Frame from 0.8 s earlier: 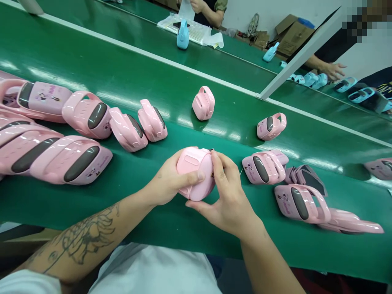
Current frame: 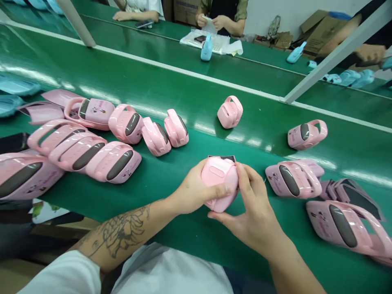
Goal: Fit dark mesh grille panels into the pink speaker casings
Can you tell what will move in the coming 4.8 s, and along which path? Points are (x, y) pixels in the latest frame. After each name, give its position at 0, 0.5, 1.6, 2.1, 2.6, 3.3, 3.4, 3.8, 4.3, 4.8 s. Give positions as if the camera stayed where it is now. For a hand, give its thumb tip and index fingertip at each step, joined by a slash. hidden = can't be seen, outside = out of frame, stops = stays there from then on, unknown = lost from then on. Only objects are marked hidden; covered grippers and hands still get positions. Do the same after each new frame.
pink speaker casing with handle: (220, 183) (219, 184) (216, 190) (214, 186) (212, 178) (218, 194) (219, 195) (220, 200) (214, 206) (212, 214)
left hand: (236, 187)/(226, 162) (235, 194)/(223, 159) (231, 190)/(220, 164) (231, 179)/(223, 172) (222, 207)/(214, 152) (219, 204)/(212, 170) (218, 208)/(210, 169) (214, 218)/(211, 174) (209, 221)/(210, 175) (201, 231)/(210, 192)
right hand: (208, 207)/(236, 163) (208, 207)/(240, 171) (203, 212)/(232, 170) (206, 213)/(230, 163) (223, 210)/(247, 168) (226, 207)/(226, 179) (228, 207)/(227, 178) (230, 219)/(227, 187) (227, 220)/(226, 185) (216, 233)/(222, 196)

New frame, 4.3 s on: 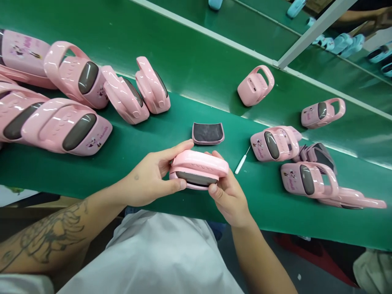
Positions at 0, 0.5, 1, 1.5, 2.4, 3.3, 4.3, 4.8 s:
pink speaker casing with handle: (198, 171) (197, 180) (196, 179) (193, 178) (195, 178) (206, 165) (204, 162) (213, 161)
left hand: (192, 185)/(194, 141) (185, 196)/(194, 160) (185, 197)/(194, 161) (186, 196)/(188, 154) (186, 194)/(190, 157) (201, 175)/(200, 148) (196, 171)/(193, 137) (184, 145)/(206, 137)
right hand: (210, 182)/(211, 152) (201, 196)/(207, 164) (196, 196)/(203, 165) (197, 196)/(206, 163) (193, 195)/(214, 156) (205, 181)/(226, 148) (231, 165)/(214, 149) (260, 163)/(225, 145)

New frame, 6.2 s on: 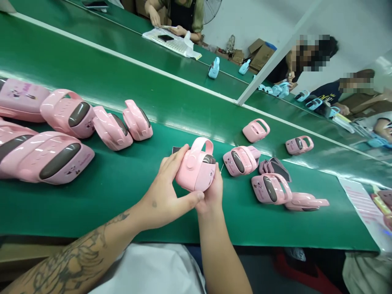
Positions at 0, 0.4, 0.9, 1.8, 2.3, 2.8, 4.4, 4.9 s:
pink speaker casing with handle: (197, 167) (194, 170) (178, 200) (188, 190) (191, 182) (174, 179) (245, 116) (245, 116)
pink speaker casing with handle: (256, 131) (256, 131) (256, 131) (256, 131) (256, 131) (256, 131) (279, 120) (180, 125)
left hand: (202, 191)/(191, 146) (202, 193)/(189, 149) (182, 227)/(189, 182) (192, 210)/(195, 165) (199, 196)/(202, 160) (173, 202)/(178, 161) unknown
right hand: (216, 158)/(195, 154) (207, 166)/(195, 159) (174, 220)/(175, 173) (185, 206)/(179, 171) (188, 196)/(184, 163) (175, 198)/(180, 163) (278, 114)/(282, 116) (187, 101)/(188, 123)

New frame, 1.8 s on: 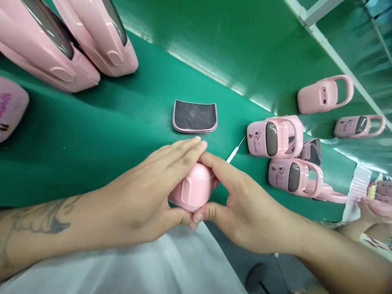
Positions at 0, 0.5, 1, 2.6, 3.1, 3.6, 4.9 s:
pink speaker casing with handle: (193, 186) (203, 174) (172, 171) (383, 80) stops
pink speaker casing with handle: (324, 95) (324, 95) (324, 95) (344, 83) (182, 63) (145, 83) (180, 105)
pink-edged dark mesh grille panel: (195, 115) (195, 115) (195, 115) (195, 115) (195, 115) (192, 116) (217, 123)
left hand: (195, 212)/(210, 148) (210, 201)/(224, 144) (168, 202)/(179, 134) unknown
right hand: (186, 218)/(179, 159) (193, 205)/(192, 146) (171, 197)/(182, 141) (385, 59)/(384, 65) unknown

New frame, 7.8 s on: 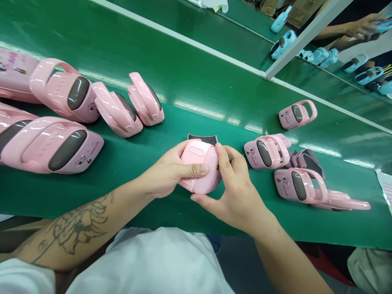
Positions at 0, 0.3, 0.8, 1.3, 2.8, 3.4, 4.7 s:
pink speaker casing with handle: (200, 166) (201, 167) (199, 169) (198, 172) (198, 175) (200, 169) (186, 156)
pink-edged dark mesh grille panel: (211, 171) (211, 173) (209, 175) (208, 180) (208, 183) (210, 173) (195, 163)
left hand: (216, 168)/(211, 147) (217, 170)/(211, 149) (215, 170)/(207, 147) (218, 178)/(203, 146) (220, 183)/(203, 150) (215, 160)/(207, 151) (185, 168)/(178, 125)
right hand: (195, 192)/(215, 144) (196, 193)/(213, 147) (191, 195)/(214, 146) (188, 199)/(218, 152) (192, 199)/(214, 158) (191, 202)/(217, 145) (218, 182)/(209, 150)

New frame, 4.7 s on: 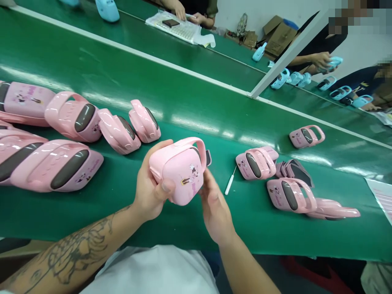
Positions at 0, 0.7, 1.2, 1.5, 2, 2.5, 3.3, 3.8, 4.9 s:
pink speaker casing with handle: (178, 171) (189, 189) (190, 188) (183, 184) (174, 184) (185, 192) (185, 196) (183, 199) (178, 193)
pink-edged dark mesh grille panel: (186, 177) (184, 204) (184, 202) (170, 200) (171, 202) (183, 209) (184, 212) (182, 214) (179, 209)
left hand: (176, 183)/(171, 144) (191, 202)/(192, 169) (186, 193)/(191, 167) (143, 154)/(174, 174) (138, 157)/(170, 168) (154, 181)/(180, 175) (161, 187)/(177, 182) (166, 197)/(178, 188) (165, 181)/(171, 171)
right hand: (207, 194)/(200, 164) (194, 211)/(196, 178) (193, 207)/(199, 179) (169, 206)/(196, 178) (212, 198)/(194, 169) (225, 195)/(194, 178) (224, 189)/(193, 178) (216, 186)/(189, 185) (189, 208)/(195, 178)

